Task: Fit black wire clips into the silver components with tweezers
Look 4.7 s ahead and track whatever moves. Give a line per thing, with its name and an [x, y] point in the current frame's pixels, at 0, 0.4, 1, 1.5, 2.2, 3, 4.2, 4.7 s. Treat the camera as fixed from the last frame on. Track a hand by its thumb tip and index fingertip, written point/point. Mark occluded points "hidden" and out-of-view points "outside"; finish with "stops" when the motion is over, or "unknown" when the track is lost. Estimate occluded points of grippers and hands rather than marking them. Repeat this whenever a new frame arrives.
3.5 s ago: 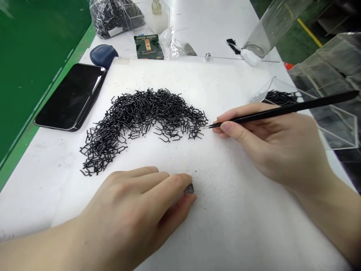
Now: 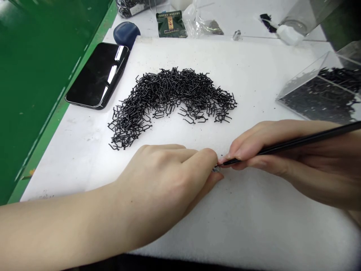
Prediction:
black tweezers: [293, 143] [295, 141] [263, 175] stops
small silver component: [215, 169] [215, 168] [213, 165] [214, 163] [223, 169] [224, 147] [231, 131] [243, 131]
black wire clip: hidden hidden hidden [220, 104] [294, 75] [263, 100] [262, 121] [267, 127]
left hand: [212, 162]/[202, 171] [214, 162]/[203, 170] [209, 165]/[206, 160] [200, 162]/[208, 163] [213, 169]/[220, 175] [220, 159]/[260, 137] [247, 147]/[246, 118] unknown
right hand: [237, 161]/[234, 161] [238, 163]/[237, 162] [258, 146]/[237, 169] [233, 112]/[215, 110] [284, 70]/[273, 89] [254, 111]/[265, 97] unknown

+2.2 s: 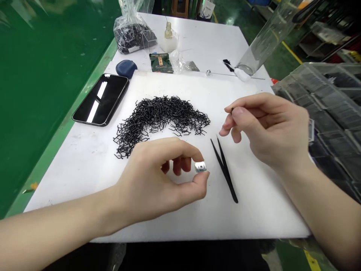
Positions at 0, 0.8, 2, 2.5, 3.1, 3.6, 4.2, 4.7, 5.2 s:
small silver component: [200, 166] [198, 151] [200, 141] [203, 141] [204, 140] [203, 142] [204, 142] [204, 144] [205, 146]
black wire clip: [232, 111] [218, 124] [214, 136] [217, 139] [219, 141] [219, 141] [219, 143] [218, 146] [218, 148]
left hand: [194, 167]/[199, 170] [198, 160]/[213, 144] [210, 150]/[206, 134] [224, 150]/[205, 138] [223, 148]/[202, 135] [222, 149]/[202, 135] [229, 149]/[204, 138] [228, 153]/[203, 144] [231, 156]/[204, 144]
right hand: [227, 107]/[224, 117] [216, 129]/[215, 123] [207, 140]/[215, 134] [219, 142]/[223, 148] [212, 146]/[236, 128] [212, 147]/[234, 137] [212, 146]/[232, 140] [213, 147]/[231, 145] [211, 152]/[228, 152]

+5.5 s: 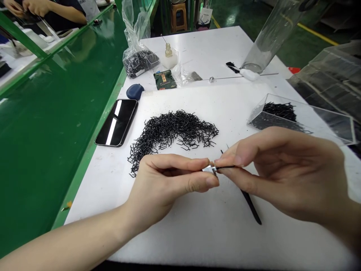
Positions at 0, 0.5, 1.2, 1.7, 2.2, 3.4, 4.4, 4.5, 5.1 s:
black tweezers: [245, 193] [245, 193] [245, 193] [245, 193] [245, 193] [245, 193] [270, 115] [263, 115] [245, 125]
small silver component: [210, 170] [209, 166] [211, 172] [214, 189] [217, 188] [211, 187] [212, 189] stops
black wire clip: [226, 167] [225, 163] [236, 140] [229, 143] [228, 144] hidden hidden hidden hidden
left hand: [238, 182]/[209, 165] [236, 180]/[208, 164] [222, 181]/[226, 174] [215, 188]/[227, 177] [204, 188]/[243, 154] [199, 186]/[222, 188] [206, 186]/[216, 192] [205, 186]/[216, 193] [207, 184]/[210, 201]
right hand: [219, 171]/[239, 174] [219, 167]/[235, 164] [222, 147]/[244, 130] [219, 147]/[234, 130] [216, 152]/[233, 138] [321, 83]/[317, 89] [249, 106]/[245, 125] [237, 118]/[234, 131] [219, 142]/[218, 139]

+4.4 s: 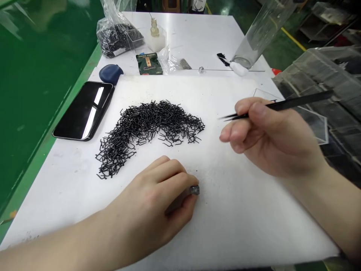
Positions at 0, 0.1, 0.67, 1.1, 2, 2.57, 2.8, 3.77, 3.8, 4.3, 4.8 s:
black tweezers: [278, 106] [282, 109] [252, 130] [247, 133] [241, 133] stops
left hand: [189, 188]/[199, 193] [188, 188]/[198, 195] [189, 185]/[191, 204] [191, 186]/[196, 201] [190, 178]/[190, 197] [190, 180]/[190, 199] [195, 183]/[191, 202] [214, 192]/[203, 185] [216, 192]/[204, 184] [209, 191]/[202, 186] [193, 181]/[191, 202]
right hand: [240, 98]/[233, 121] [226, 112]/[222, 128] [205, 139]/[204, 136] [205, 140]/[203, 139] [201, 141]/[200, 139] [201, 142]/[200, 138] [202, 142]/[199, 140] stops

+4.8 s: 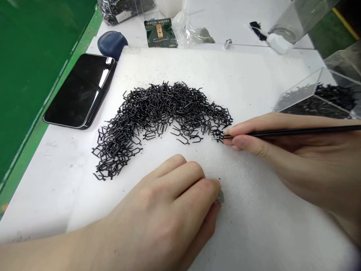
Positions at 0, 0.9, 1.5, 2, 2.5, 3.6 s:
black tweezers: [296, 132] [299, 157] [302, 176] [304, 179] [301, 176] [291, 189]
small silver component: [220, 196] [214, 188] stops
left hand: [217, 193]/[210, 215] [210, 185]/[207, 195] [214, 189]/[210, 191] [207, 198]/[205, 208] [208, 193]/[200, 212] [213, 186]/[206, 190]

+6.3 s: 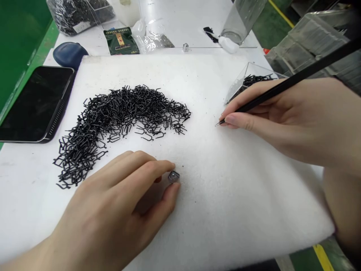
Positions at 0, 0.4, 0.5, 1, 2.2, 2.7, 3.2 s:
black tweezers: [293, 80] [269, 105] [245, 132] [229, 147] hidden [286, 88] [279, 90]
left hand: [163, 178]/[173, 175] [169, 176]/[177, 178] [171, 176]/[175, 179] [174, 176]/[172, 181] [165, 177]/[175, 181] stops
right hand: [224, 118]/[223, 121] [200, 139]/[203, 144] [187, 166]/[190, 174] [187, 172]/[188, 177] unknown

